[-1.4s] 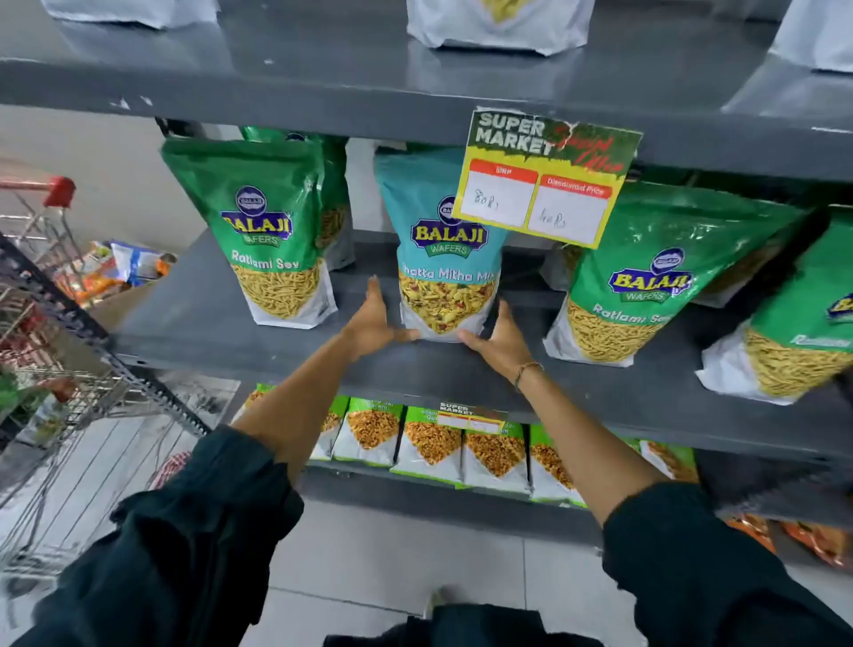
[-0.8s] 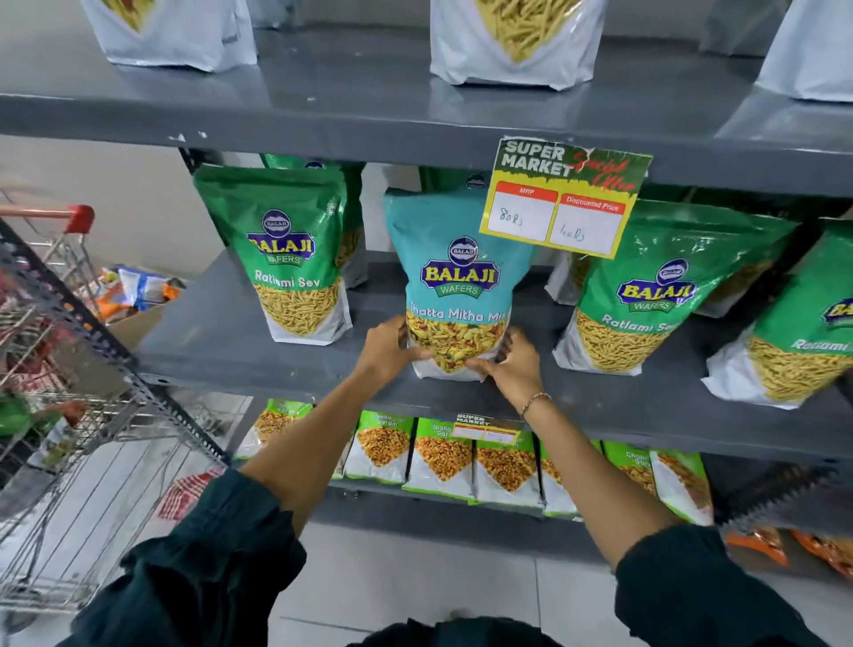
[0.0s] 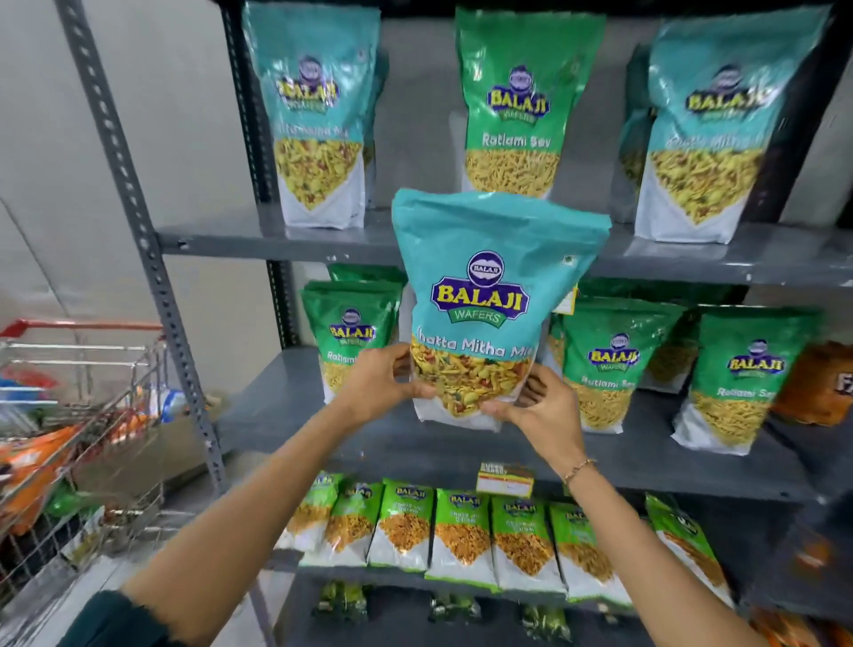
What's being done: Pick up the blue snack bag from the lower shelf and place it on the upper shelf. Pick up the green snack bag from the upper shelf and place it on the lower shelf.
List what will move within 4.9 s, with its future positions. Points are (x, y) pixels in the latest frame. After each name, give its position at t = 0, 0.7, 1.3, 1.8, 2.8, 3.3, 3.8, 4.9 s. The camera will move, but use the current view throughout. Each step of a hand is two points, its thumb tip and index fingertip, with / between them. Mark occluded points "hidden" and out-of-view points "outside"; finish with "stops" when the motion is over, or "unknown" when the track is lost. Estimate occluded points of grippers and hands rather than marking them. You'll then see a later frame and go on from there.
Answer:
blue Balaji Khatta Mitha Mix snack bag: (482, 310) (433, 95) (413, 135) stops
green Balaji Ratlami Sev snack bag: (520, 113) (520, 113) (520, 113) (520, 113) (570, 121) (639, 115) (539, 284) (481, 343)
left hand: (440, 397)/(422, 367) (392, 185)/(369, 186) (389, 198)/(374, 193) (397, 194)/(368, 179) (545, 194)/(512, 199) (581, 211)/(565, 203) (507, 387)/(485, 359) (467, 405)/(452, 388)
right hand: (481, 408)/(506, 373) (436, 196)/(458, 191) (420, 206)/(447, 193) (490, 179)/(498, 183) (551, 203)/(575, 191) (607, 219)/(631, 213) (531, 388)/(553, 349) (479, 403)/(494, 389)

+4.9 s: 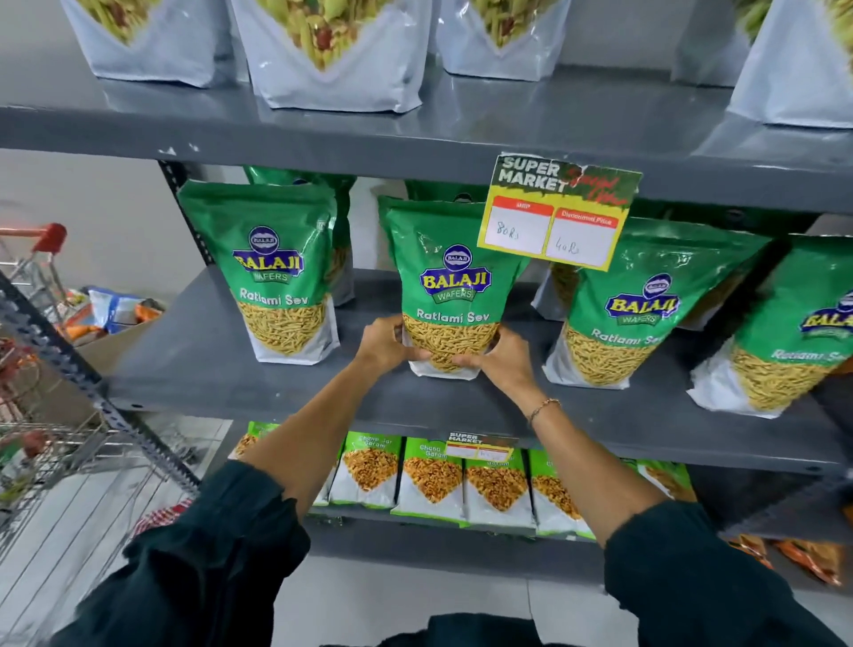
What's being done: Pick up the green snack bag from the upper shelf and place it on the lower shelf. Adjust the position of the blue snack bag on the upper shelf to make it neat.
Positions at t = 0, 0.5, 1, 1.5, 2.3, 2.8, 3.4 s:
blue Balaji Khatta Mitha Mix snack bag: (333, 47) (333, 47) (333, 47) (333, 47) outside outside outside
left hand: (434, 361)/(417, 333) (438, 356)/(420, 328) (424, 362)/(395, 332) (379, 236)/(380, 237) (331, 54)/(280, 30) (489, 66)/(453, 28) (523, 49)/(469, 33)
right hand: (450, 361)/(473, 338) (453, 357)/(477, 332) (470, 356)/(498, 335) (418, 250)/(412, 250) (384, 26)/outside (552, 38)/outside (549, 40)/(572, 7)

